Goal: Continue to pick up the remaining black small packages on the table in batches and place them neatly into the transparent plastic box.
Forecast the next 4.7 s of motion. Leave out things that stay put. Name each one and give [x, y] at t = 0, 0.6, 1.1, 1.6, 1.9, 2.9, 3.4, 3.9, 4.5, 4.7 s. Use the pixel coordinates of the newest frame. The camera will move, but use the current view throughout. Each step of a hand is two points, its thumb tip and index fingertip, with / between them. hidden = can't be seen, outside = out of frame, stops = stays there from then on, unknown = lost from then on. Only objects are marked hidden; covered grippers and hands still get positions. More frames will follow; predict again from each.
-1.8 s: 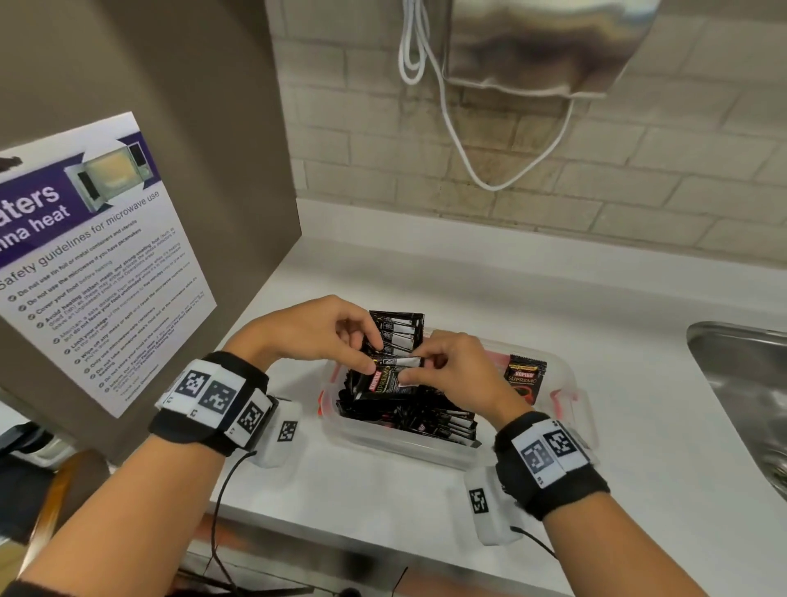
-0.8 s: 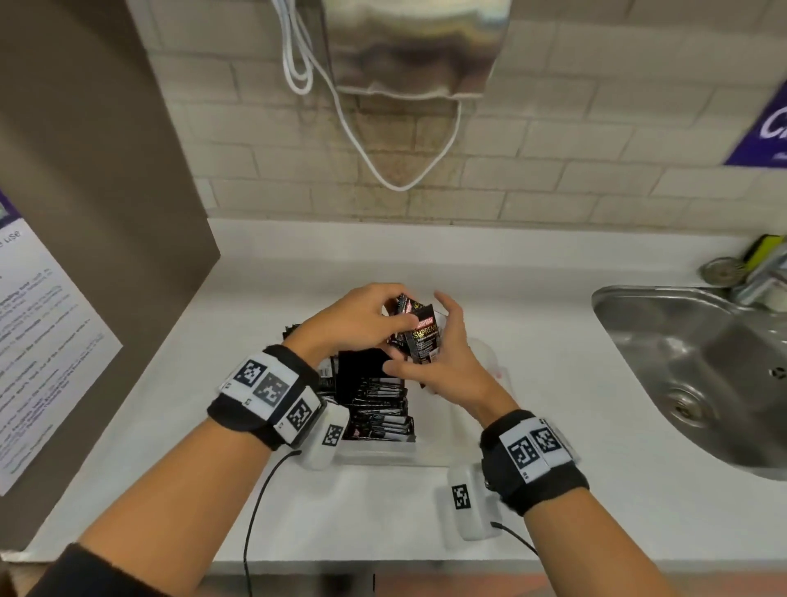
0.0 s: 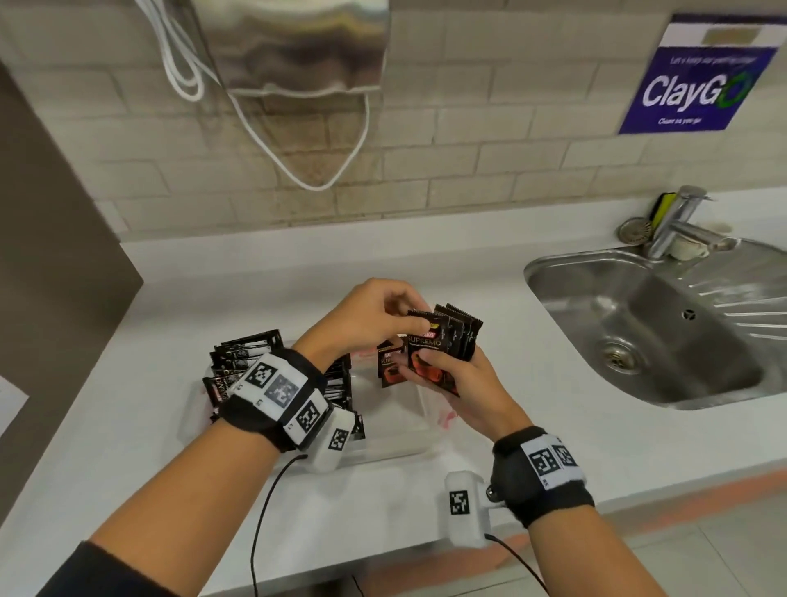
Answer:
bunch of black coffee sachets: [443, 345] [480, 359] [450, 352] [443, 350] [439, 348] [445, 353] [441, 351] [440, 351] [443, 345] [458, 349]
black coffee sachet: hidden hidden hidden hidden hidden hidden hidden hidden [426, 341] [407, 337]
left hand: [427, 324]/[426, 314] [399, 347]/[403, 336] [386, 348]/[397, 342] [400, 313]/[397, 317] [416, 331]/[421, 325] [379, 354]/[382, 354] [387, 354]/[386, 350] [388, 358]/[380, 347] [412, 330]/[414, 320] [388, 322]/[388, 312]
right hand: [419, 352]/[414, 328] [448, 360]/[452, 349] [418, 359]/[417, 355] [414, 357]/[412, 344] [410, 355]/[409, 341] [429, 353]/[425, 354] [426, 356]/[415, 358] [422, 357]/[416, 348] [415, 350]/[414, 337] [438, 338]/[425, 347]

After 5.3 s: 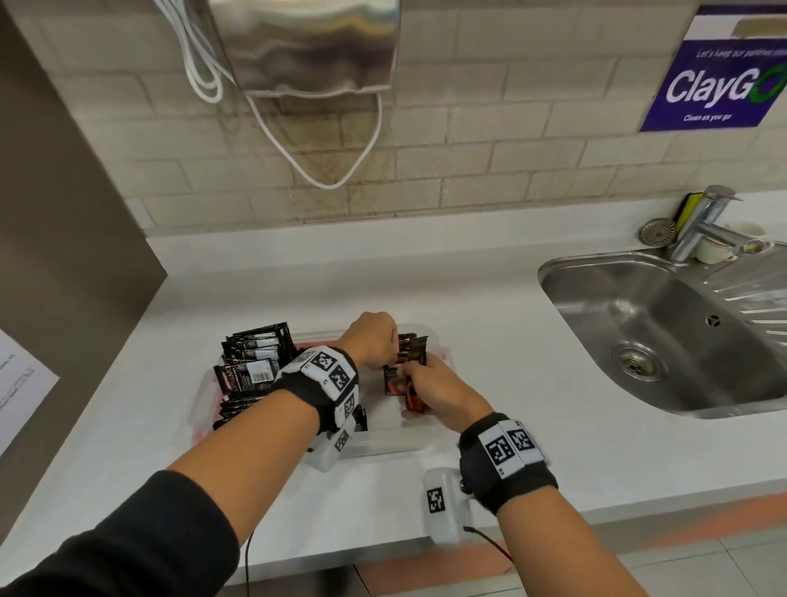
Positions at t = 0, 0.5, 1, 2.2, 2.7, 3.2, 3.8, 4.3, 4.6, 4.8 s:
bunch of black coffee sachets: [414, 375] [401, 376] [402, 390] [417, 352] [397, 366] [395, 371] [392, 367] [391, 370] stops
left hand: [388, 354]/[394, 354] [383, 351]/[396, 346] [385, 351]/[391, 336] [378, 349]/[386, 350] [379, 356]/[387, 352] [386, 369]/[384, 368] [395, 353]/[399, 359] [392, 356]/[403, 347] [396, 358]/[409, 349] [396, 363]/[409, 351]
right hand: [406, 365]/[392, 370] [400, 375]/[390, 370] [397, 376]/[386, 369] [416, 343]/[424, 326] [401, 373]/[399, 361] [405, 367]/[402, 326] [403, 364]/[396, 316] [396, 372]/[396, 317] [405, 361]/[399, 317] [407, 360]/[399, 316]

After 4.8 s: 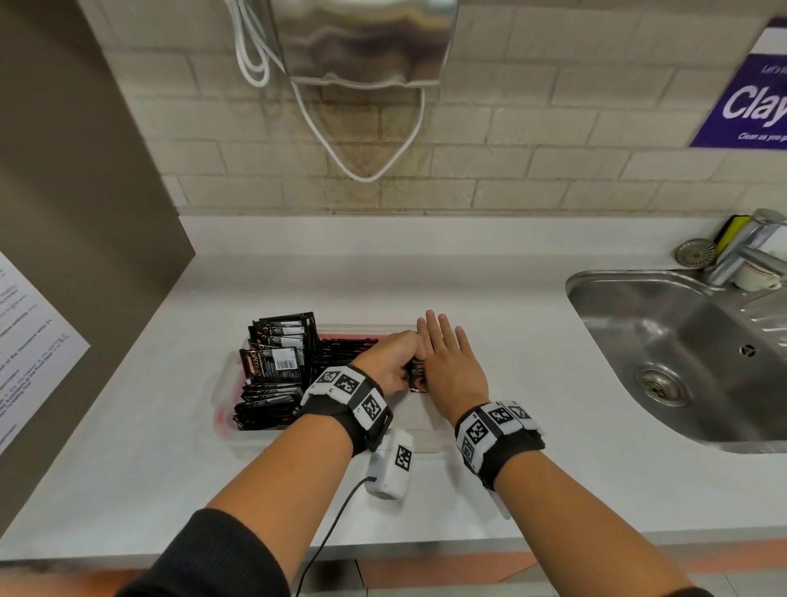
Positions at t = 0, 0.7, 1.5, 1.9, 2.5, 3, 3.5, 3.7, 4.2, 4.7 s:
bunch of black coffee sachets: [274, 353] [274, 353] [274, 353] [284, 347] [284, 353] [293, 323] [359, 307] [387, 304] [439, 294] [484, 322]
left hand: [420, 363]/[433, 353] [414, 381]/[425, 368] [285, 321]/[301, 288] [275, 362]/[284, 316] [270, 376]/[282, 351] [294, 336]/[297, 290] [364, 331]/[371, 251] [413, 330]/[426, 273] [475, 289]/[450, 271] [474, 304]/[483, 277]
right hand: [429, 362]/[425, 316] [414, 370]/[424, 315] [391, 348]/[401, 302] [283, 365]/[304, 318] [278, 368]/[291, 351] [300, 339]/[307, 338] [368, 331]/[359, 334] [388, 330]/[380, 334] [435, 336]/[451, 269] [460, 335]/[467, 301]

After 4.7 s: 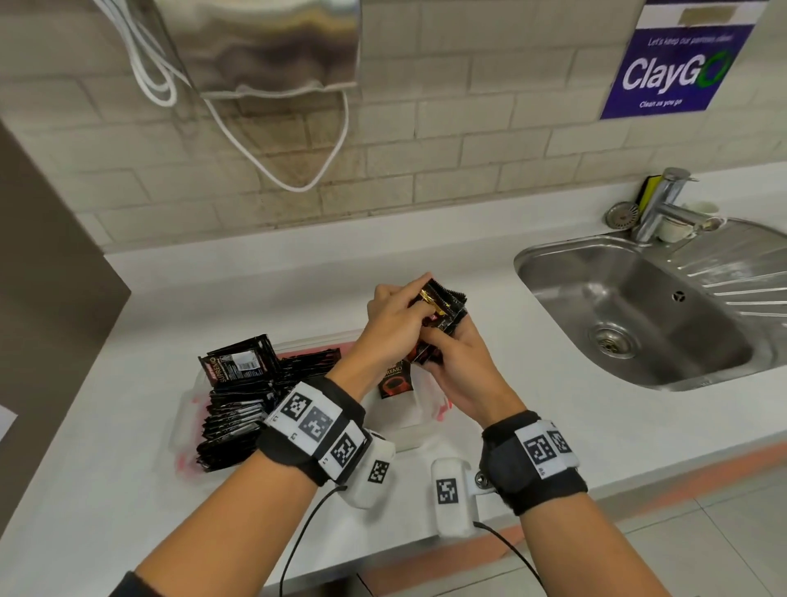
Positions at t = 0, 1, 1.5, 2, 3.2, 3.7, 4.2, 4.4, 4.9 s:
bunch of black coffee sachets: [438, 314] [456, 330] [429, 339] [431, 342] [440, 350] stops
left hand: [426, 298]/[431, 269] [383, 347]/[392, 341] [381, 368]/[384, 360] [380, 368]/[371, 338] [370, 353]/[383, 347] [379, 367]/[389, 361] [382, 365]/[385, 353] [387, 322]/[384, 320] [392, 328]/[391, 314]
right hand: [417, 330]/[419, 296] [449, 321]/[445, 313] [420, 334]/[425, 326] [420, 338]/[427, 329] [432, 340]/[439, 331] [433, 334]/[438, 329] [430, 334]/[435, 330] [427, 333]/[433, 329] [428, 327]/[432, 328]

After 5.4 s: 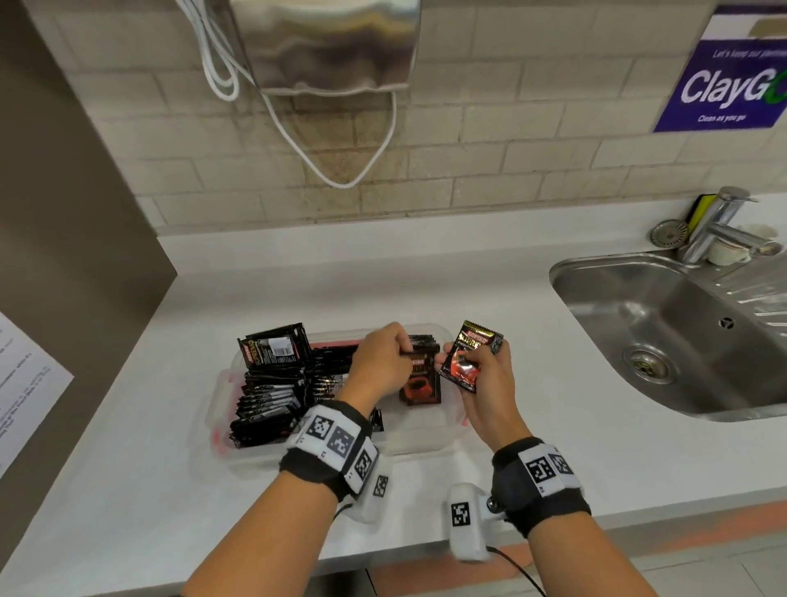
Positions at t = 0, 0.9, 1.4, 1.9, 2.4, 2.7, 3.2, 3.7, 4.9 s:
bunch of black coffee sachets: [472, 354] [458, 354] [457, 355] [455, 355] [445, 356] [459, 355] [460, 357] [425, 365] [414, 372]
black coffee sachet: hidden hidden hidden hidden hidden [419, 352] [420, 383] hidden hidden
left hand: [403, 362]/[415, 353] [413, 401]/[403, 333] [422, 384]/[399, 333] [422, 390]/[397, 322] [432, 339]/[428, 332] [398, 338]/[393, 334] [396, 371]/[401, 360] [405, 371]/[411, 361] [393, 328]/[401, 339]
right hand: [464, 355]/[473, 333] [446, 362]/[457, 335] [448, 365]/[455, 337] [443, 363]/[456, 338] [429, 370]/[446, 337] [456, 355]/[464, 340] [467, 358]/[470, 345] [439, 371]/[434, 330] [417, 400]/[416, 329]

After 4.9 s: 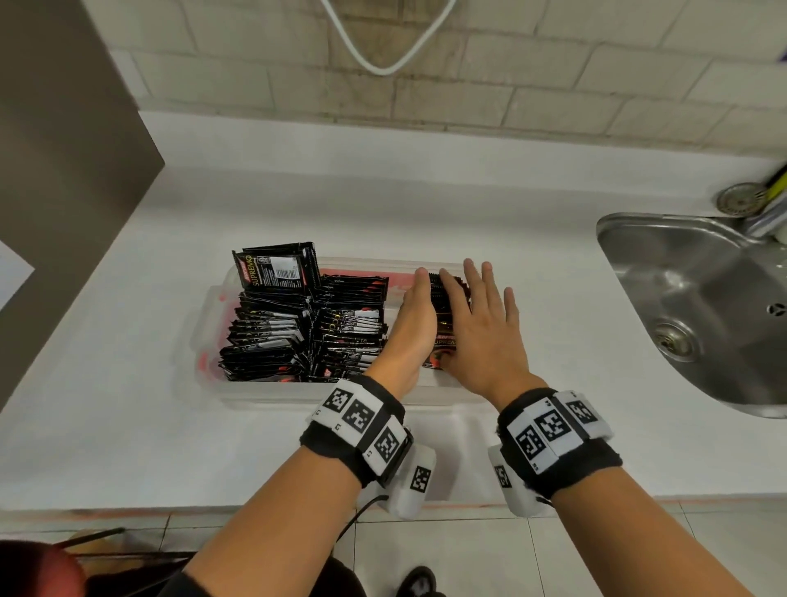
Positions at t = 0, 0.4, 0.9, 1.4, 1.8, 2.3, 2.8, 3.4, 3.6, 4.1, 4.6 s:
bunch of black coffee sachets: [443, 320] [444, 323] [446, 320] [421, 309] stops
bunch of black coffee sachets: [277, 268] [277, 268] [277, 268] [277, 268] [277, 268] [276, 248] [335, 201] [448, 203] [489, 204] [540, 235] [548, 260]
black coffee sachet: hidden hidden hidden hidden hidden hidden hidden hidden hidden [505, 234] [456, 195]
left hand: [423, 264]/[426, 278] [430, 269]/[433, 278] [433, 263]/[430, 275] [355, 211]/[357, 177] [250, 267]/[260, 219] [247, 252]/[248, 243] [328, 179]/[327, 152] [470, 193]/[480, 159] [519, 194]/[517, 166] [528, 256]/[531, 221] [496, 182]/[468, 181]
right hand: [435, 348]/[448, 268] [431, 344]/[444, 268] [430, 348]/[451, 265] [403, 303]/[418, 229] [287, 279]/[307, 225] [285, 252]/[296, 239] [356, 214]/[352, 208] [442, 234]/[425, 201] [446, 261]/[435, 200] [514, 265]/[484, 249] [522, 277]/[490, 252]

